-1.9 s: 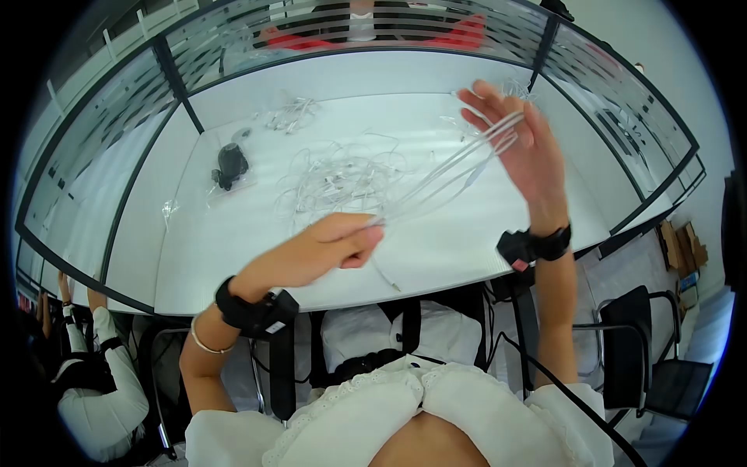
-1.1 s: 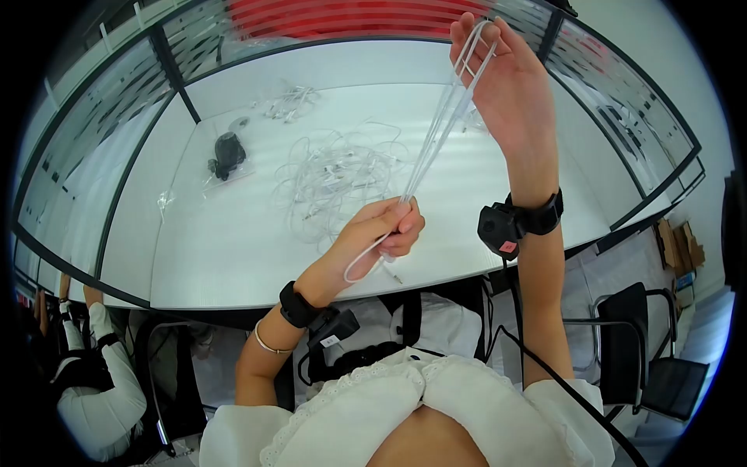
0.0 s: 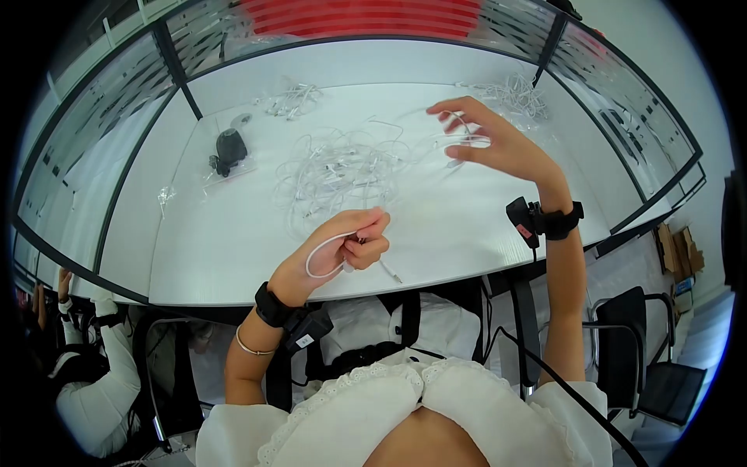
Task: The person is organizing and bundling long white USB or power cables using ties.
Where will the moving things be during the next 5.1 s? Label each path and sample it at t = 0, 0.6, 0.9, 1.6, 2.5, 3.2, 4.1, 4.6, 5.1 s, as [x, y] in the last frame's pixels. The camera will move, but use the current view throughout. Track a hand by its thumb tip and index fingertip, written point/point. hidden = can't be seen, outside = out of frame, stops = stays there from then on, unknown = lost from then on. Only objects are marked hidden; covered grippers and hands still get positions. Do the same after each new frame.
white earphone cable: [391, 198] [363, 237] [370, 233] [384, 227] [402, 218] [380, 213] [385, 199] [382, 155] [341, 179]
left hand: [376, 206]/[355, 237] [374, 200]/[376, 222] [381, 215]/[387, 231] [385, 195]/[402, 234] [399, 218]/[375, 243] [343, 219]/[322, 249] [312, 206]/[297, 237] [323, 195]/[320, 229] [352, 193]/[366, 216]
right hand: [452, 153]/[440, 116] [374, 240]/[372, 230] [386, 236]/[381, 225] [408, 223]/[403, 216] [414, 222]/[410, 201] [425, 204]/[441, 230] [454, 185]/[448, 194] [464, 124]/[473, 162] [378, 212]/[376, 199]

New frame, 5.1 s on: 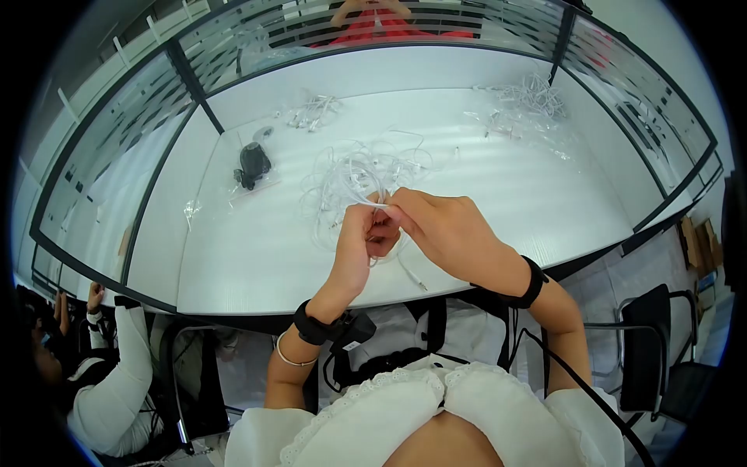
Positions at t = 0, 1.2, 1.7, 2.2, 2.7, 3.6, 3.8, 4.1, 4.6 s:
white earphone cable: [362, 190] [413, 219] [411, 201] [379, 170] [386, 178] [387, 194] [392, 190] [395, 188] [403, 189]
left hand: [373, 203]/[388, 226] [412, 217]/[417, 260] [421, 210]/[425, 229] [384, 168]/[393, 188] [394, 190]/[395, 208] [375, 176]/[397, 195] [375, 177]/[407, 192] [383, 197]/[415, 187] [405, 197]/[414, 214]
right hand: [398, 221]/[396, 209] [423, 211]/[424, 209] [413, 191]/[407, 181] [404, 188]/[394, 173] [393, 186]/[395, 176] [403, 204]/[410, 196] [404, 185]/[416, 185] [411, 184]/[420, 184] [413, 183]/[420, 182]

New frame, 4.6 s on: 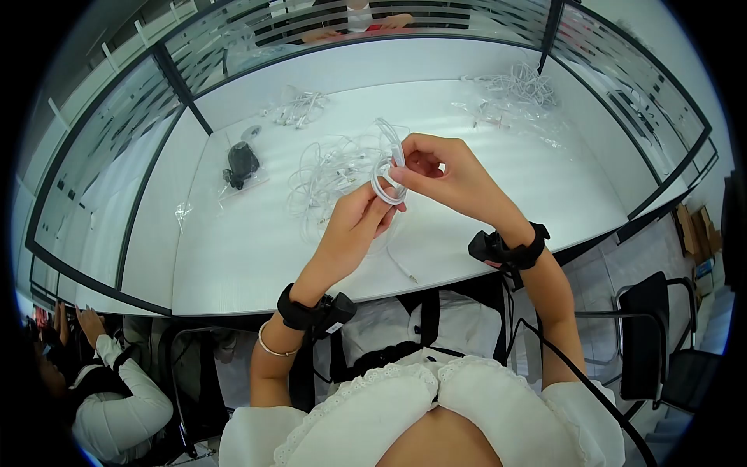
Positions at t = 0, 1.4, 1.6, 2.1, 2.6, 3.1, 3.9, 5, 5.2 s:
white earphone cable: [389, 181] [418, 191] [428, 195] [391, 158] [331, 46] hidden hidden hidden hidden
left hand: [391, 189]/[401, 206] [419, 201]/[428, 200] [420, 207]/[435, 202] [392, 165]/[397, 162] [344, 44]/[338, 45] [342, 78]/[304, 73] [351, 142]/[351, 135] [277, 137]/[279, 130] [289, 145]/[296, 138]
right hand: [399, 174]/[406, 173] [439, 163]/[433, 167] [455, 151]/[448, 156] [450, 188]/[446, 179] [421, 190]/[403, 168] [429, 230]/[413, 214] [387, 159]/[385, 149] [429, 140]/[426, 132] [401, 139]/[400, 136]

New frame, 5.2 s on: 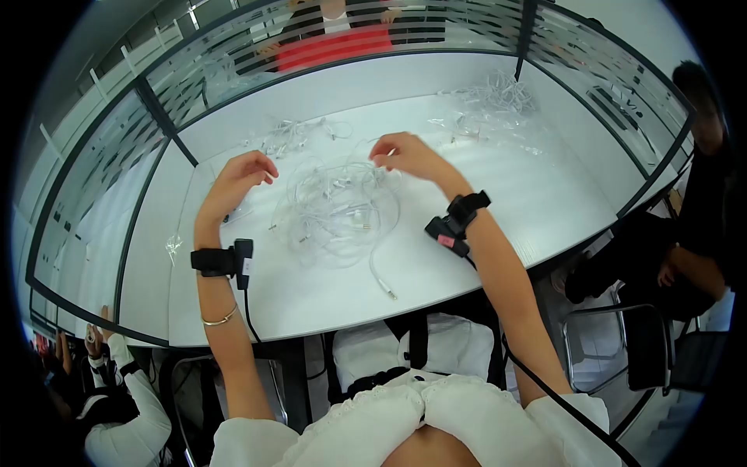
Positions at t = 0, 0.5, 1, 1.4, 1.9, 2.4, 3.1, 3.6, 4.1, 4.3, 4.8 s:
white earphone cable: [333, 169] [346, 181] [335, 152] [291, 125] [307, 163] [356, 165] [398, 151] [390, 161] [344, 136] [340, 96] [309, 35]
tangled bunch of white cables: [341, 207] [341, 207] [341, 207] [359, 199] [350, 185] [326, 214] [326, 214] [326, 214] [342, 204] [353, 194] [363, 166]
left hand: [266, 179]/[272, 172] [318, 191]/[318, 185] [328, 151]/[326, 149] [258, 56]/[255, 52] [159, 98]/[156, 95] [234, 140]/[234, 134] [302, 195]/[309, 186] [316, 161]/[323, 157] [307, 166]/[305, 147] [306, 173]/[303, 150] [299, 77]/[321, 101]
right hand: [376, 164]/[376, 160] [381, 186]/[379, 181] [342, 160]/[343, 152] [346, 183]/[339, 166] [415, 118]/[414, 118] [464, 95]/[461, 97] [494, 108]/[494, 111] [438, 153]/[440, 150] [360, 117]/[359, 134] [365, 56]/[363, 91] outside/[356, 9]

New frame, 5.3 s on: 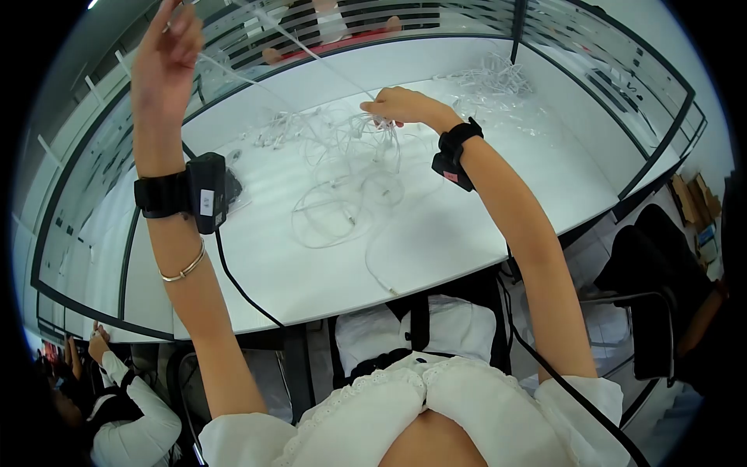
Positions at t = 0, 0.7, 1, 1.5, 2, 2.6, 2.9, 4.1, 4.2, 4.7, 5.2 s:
white earphone cable: [286, 37] [348, 13] [330, 20] [321, 39] [320, 50] [294, 28] [288, 28] [278, 70] [333, 46] [374, 51] [391, 13]
tangled bunch of white cables: [362, 149] [379, 129] [402, 118] [386, 139] [378, 145] [380, 141] [370, 136] [347, 166] [339, 146] [345, 163] [334, 164]
left hand: [166, 10]/outside [187, 6]/[194, 3] [196, 43]/[190, 45] outside/[276, 32] outside/[212, 5] [214, 105]/[189, 125] [166, 90]/[168, 111] [233, 84]/[250, 66] [272, 99]/[260, 60] [317, 132]/[318, 124] [298, 153]/[299, 138]
right hand: [364, 104]/[383, 117] [407, 48]/[409, 71] [457, 32]/[445, 56] [434, 115]/[433, 100] [373, 86]/[379, 93] outside [433, 6]/outside [326, 117]/[325, 126] [329, 77]/[327, 99] [384, 4]/[361, 46] outside/[402, 0]

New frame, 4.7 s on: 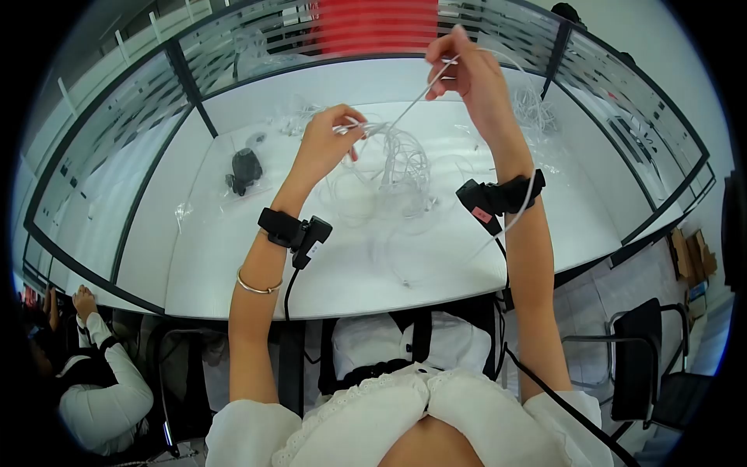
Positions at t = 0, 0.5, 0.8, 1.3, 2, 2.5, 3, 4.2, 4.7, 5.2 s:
white earphone cable: [444, 70] [465, 38] [422, 61] [413, 124] [387, 89] [585, 199] [556, 239] [315, 102] [302, 105] [278, 109]
tangled bunch of white cables: [391, 169] [373, 168] [382, 180] [385, 181] [385, 181] [385, 181] [385, 181] [366, 171] [348, 186] [361, 152]
left hand: [361, 133]/[363, 125] [333, 149]/[336, 135] [374, 157]/[378, 151] [327, 106]/[342, 122] [218, 101]/[234, 97] [363, 186]/[368, 175] [441, 188]/[435, 193] [280, 57]/[282, 85] [279, 64]/[271, 95] [210, 66]/[215, 89]
right hand: [464, 28]/[431, 62] [518, 20]/[478, 29] [465, 40]/[421, 55] [385, 111]/[357, 132] [504, 87]/[460, 107] [627, 57]/[588, 13] [671, 87]/[643, 43] [374, 140]/[376, 132] [363, 157]/[348, 135] [384, 112]/[375, 112]

